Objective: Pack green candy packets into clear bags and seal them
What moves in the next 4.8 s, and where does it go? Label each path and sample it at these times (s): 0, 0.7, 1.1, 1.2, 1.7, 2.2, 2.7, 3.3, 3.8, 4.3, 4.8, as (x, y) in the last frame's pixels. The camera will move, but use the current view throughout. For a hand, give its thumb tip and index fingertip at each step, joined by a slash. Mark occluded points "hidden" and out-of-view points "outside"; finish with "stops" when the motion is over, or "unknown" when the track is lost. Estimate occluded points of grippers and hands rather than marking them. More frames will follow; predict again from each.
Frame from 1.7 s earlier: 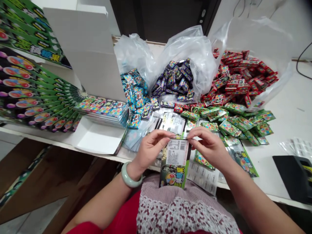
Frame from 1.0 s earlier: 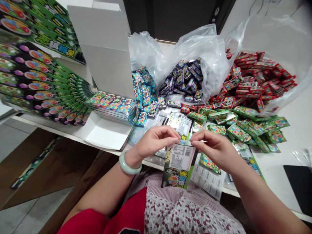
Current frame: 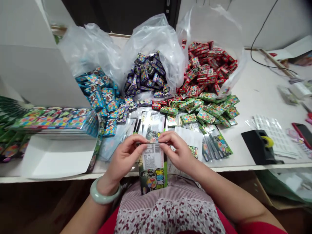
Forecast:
clear bag with black-green printed card: (153, 168) (153, 163) (153, 166) (153, 168) (150, 167) (152, 166) (130, 142) (140, 135) (133, 138) (147, 138) (145, 140)
white sticker sheet: (190, 144) (184, 156) (187, 157) stops
green candy packet: hidden hidden hidden hidden hidden hidden hidden (201, 110) (157, 130) (170, 126) (166, 138)
left hand: (145, 145)/(146, 143) (144, 141)/(144, 140) (147, 144)/(148, 143) (149, 144)/(149, 144) (148, 143)/(150, 143) (151, 143)/(148, 141) (109, 123)/(108, 119) (131, 136)/(125, 128) (156, 135)/(153, 132) (141, 150)/(144, 124) (141, 153)/(141, 126)
right hand: (161, 146)/(160, 144) (185, 131)/(181, 129) (189, 129)/(190, 130) (186, 127)/(187, 128) (151, 140)/(156, 142) (151, 139)/(154, 139) (200, 113)/(195, 112) (207, 119)/(204, 115) (168, 137)/(164, 125) (170, 136)/(170, 118) (170, 148)/(160, 133)

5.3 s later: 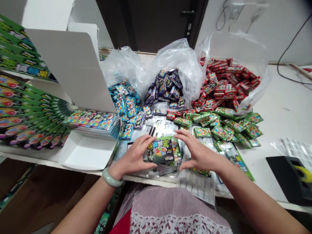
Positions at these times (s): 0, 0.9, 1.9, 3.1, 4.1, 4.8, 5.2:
clear bag with black-green printed card: (160, 150) (152, 140) (158, 142) (153, 141) (152, 142) (155, 142) (157, 146)
red candy packet: hidden (205, 105) (198, 122) (167, 132) hidden hidden hidden
purple candy packet: hidden hidden hidden (173, 103) (180, 102) (172, 136) (174, 141)
left hand: (155, 164)/(157, 138) (150, 149)/(149, 129) (157, 153)/(156, 130) (152, 154)/(148, 130) (151, 154)/(148, 130) (154, 157)/(150, 130) (154, 163)/(155, 135)
right hand: (179, 167)/(173, 138) (207, 108)/(207, 104) (197, 129)/(199, 116) (165, 131)/(160, 126) (181, 110)/(181, 101) (181, 146)/(170, 134) (182, 148)/(171, 137)

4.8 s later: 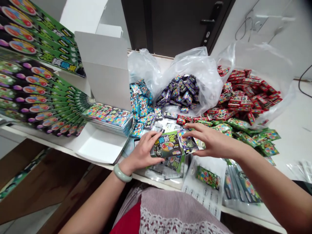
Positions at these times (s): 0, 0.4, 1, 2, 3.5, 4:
clear bag with black-green printed card: (167, 144) (168, 148) (172, 150) (143, 146) (166, 152) (168, 151)
purple candy packet: (188, 142) (189, 147) (188, 149) hidden hidden hidden
blue candy packet: hidden hidden hidden (143, 115) (189, 148) (189, 148)
left hand: (164, 159)/(164, 132) (163, 165)/(167, 137) (167, 167)/(168, 138) (145, 165)/(139, 135) (162, 168)/(165, 138) (163, 170)/(167, 140)
right hand: (193, 152)/(183, 139) (194, 155)/(184, 142) (188, 163)/(183, 144) (144, 108)/(146, 108) (195, 158)/(182, 146) (195, 155)/(184, 144)

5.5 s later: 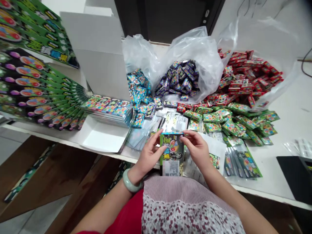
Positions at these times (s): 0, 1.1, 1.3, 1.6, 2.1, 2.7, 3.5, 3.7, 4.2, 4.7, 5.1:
clear bag with black-green printed card: (172, 153) (174, 160) (173, 160) (174, 161) (170, 160) (168, 158) (177, 155) (176, 154) (178, 157) (111, 105) (101, 106)
white sticker sheet: (209, 158) (209, 158) (209, 158) (209, 158) (209, 158) (207, 163) (199, 165) stops
blue candy packet: (172, 133) (174, 141) (173, 142) (175, 141) (176, 140) (177, 137) hidden hidden hidden hidden hidden
left hand: (166, 147)/(163, 131) (171, 142)/(169, 144) (168, 144)/(167, 146) (170, 146)/(171, 146) (169, 144)/(170, 143) (169, 140)/(170, 139) (172, 139)/(174, 139) (175, 140)/(174, 139) (175, 151)/(173, 141) (103, 113)/(111, 105) (128, 118)/(123, 104)
right hand: (182, 139)/(184, 134) (178, 143)/(181, 147) (180, 151)/(179, 148) (183, 147)/(180, 147) (187, 145)/(182, 142) (204, 133)/(204, 135) (177, 136)/(180, 139) (175, 136)/(181, 139) (175, 140)/(178, 141) (183, 148)/(181, 150) (218, 151)/(214, 151)

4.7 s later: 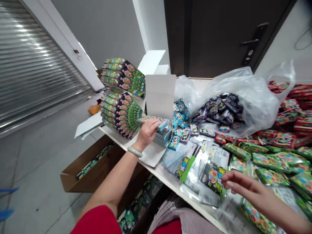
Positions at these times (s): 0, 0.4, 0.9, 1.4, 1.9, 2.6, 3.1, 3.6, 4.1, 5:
clear bag with black-green printed card: (156, 123) (149, 123) stops
white sticker sheet: (241, 220) (241, 220) (260, 214) (263, 207) (265, 201) (261, 211) (261, 214) (258, 214) (259, 216) (257, 217)
green candy packet: (256, 216) (256, 216) (257, 212) (260, 208) (263, 197) (271, 227) (274, 231) (274, 233) outside outside
left hand: (156, 129)/(162, 124) (172, 136)/(171, 125) (246, 184)/(249, 180) (252, 178)/(251, 173) (251, 171)/(252, 171) (255, 180)/(251, 182) (259, 184)/(255, 184) (257, 185)/(255, 185) (257, 184)/(254, 184) (251, 181)/(250, 181)
right hand: (226, 182)/(222, 184) (285, 210)/(277, 209) (298, 224)/(298, 214) (294, 205)/(286, 197) (293, 191)/(289, 190) (291, 200)/(295, 208) (291, 202)/(293, 207) (292, 203)/(289, 193) (274, 196)/(277, 201) (276, 198)/(277, 202)

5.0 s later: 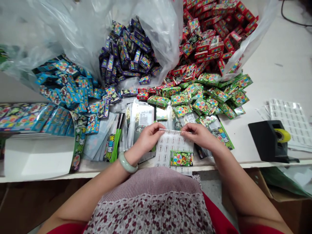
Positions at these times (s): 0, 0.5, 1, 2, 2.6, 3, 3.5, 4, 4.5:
white sticker sheet: (174, 151) (173, 152) (173, 151) (183, 155) (176, 166) (173, 167) stops
green candy packet: (181, 159) (179, 161) (179, 162) (181, 145) (166, 148) (165, 159) stops
clear bag with black-green printed card: hidden hidden hidden (143, 125) (141, 130) (137, 135) (135, 135) (122, 136) (104, 129)
left hand: (165, 132)/(165, 131) (165, 132)/(166, 131) (166, 132)/(165, 134) (171, 132)/(170, 132) (134, 133)/(128, 129) (131, 135)/(126, 131) (133, 137)/(125, 127) (112, 135)/(117, 130) (89, 126)/(91, 115)
right hand: (182, 133)/(182, 136) (177, 136)/(175, 132) (167, 131)/(167, 132) (187, 151)/(181, 142) (164, 147)/(160, 143) (137, 129)/(137, 110) (136, 130)/(136, 113) (120, 134)/(122, 131) (114, 104)/(106, 79)

